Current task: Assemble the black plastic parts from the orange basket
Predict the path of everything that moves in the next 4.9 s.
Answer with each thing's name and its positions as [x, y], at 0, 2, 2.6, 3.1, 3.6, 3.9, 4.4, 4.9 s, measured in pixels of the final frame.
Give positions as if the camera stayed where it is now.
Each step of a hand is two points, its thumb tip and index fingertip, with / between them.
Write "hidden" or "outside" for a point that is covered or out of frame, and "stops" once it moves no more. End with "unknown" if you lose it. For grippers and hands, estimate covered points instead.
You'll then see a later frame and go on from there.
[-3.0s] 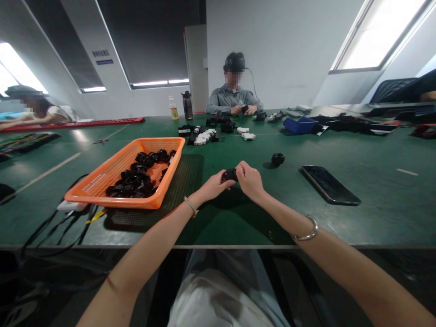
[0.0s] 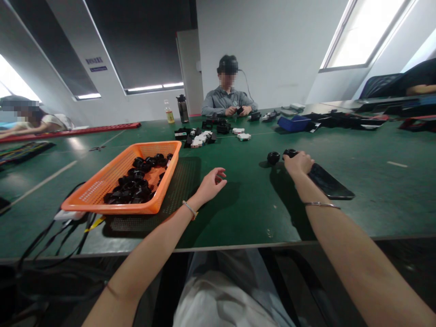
black plastic ring: hidden hidden hidden [158, 146] [229, 179] [227, 172] [230, 167] [231, 167]
black cylindrical plastic part: hidden hidden hidden [149, 141] [220, 173] [215, 168] [219, 166] [224, 168]
left hand: [225, 182]/[226, 172] [151, 172]/[147, 173] unknown
right hand: [283, 156]/[292, 155] [240, 173]/[235, 166] [240, 173]/[236, 171] [237, 172]/[233, 172] [227, 174]/[224, 181] [228, 179]/[225, 169] [228, 176]/[227, 163] [229, 176]/[227, 163]

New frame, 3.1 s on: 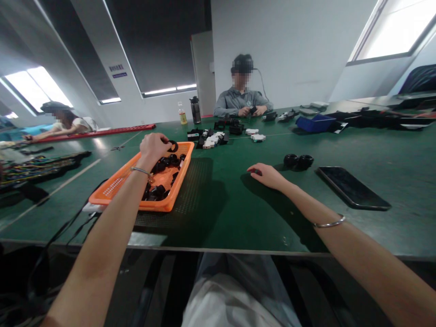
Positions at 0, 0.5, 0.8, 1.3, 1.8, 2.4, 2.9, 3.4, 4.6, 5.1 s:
black plastic ring: [172, 146] [242, 181] [240, 173] [243, 168] [244, 168] [242, 171] stops
black cylindrical plastic part: [164, 142] [232, 174] [227, 169] [231, 167] [236, 169] [236, 172] stops
left hand: [171, 145]/[168, 143] [237, 177]/[237, 175] [228, 175]/[227, 163] [234, 171]/[229, 165] [235, 172]/[233, 169] [233, 175]/[233, 170] [233, 173]/[234, 175] [234, 177]/[233, 172] [235, 179]/[234, 173] [233, 176]/[233, 173]
right hand: [250, 174]/[246, 173] [240, 176]/[236, 183] [241, 180]/[238, 170] [241, 178]/[240, 165] [242, 178]/[240, 164] [244, 178]/[238, 166] [245, 179]/[237, 166] [243, 177]/[237, 168] stops

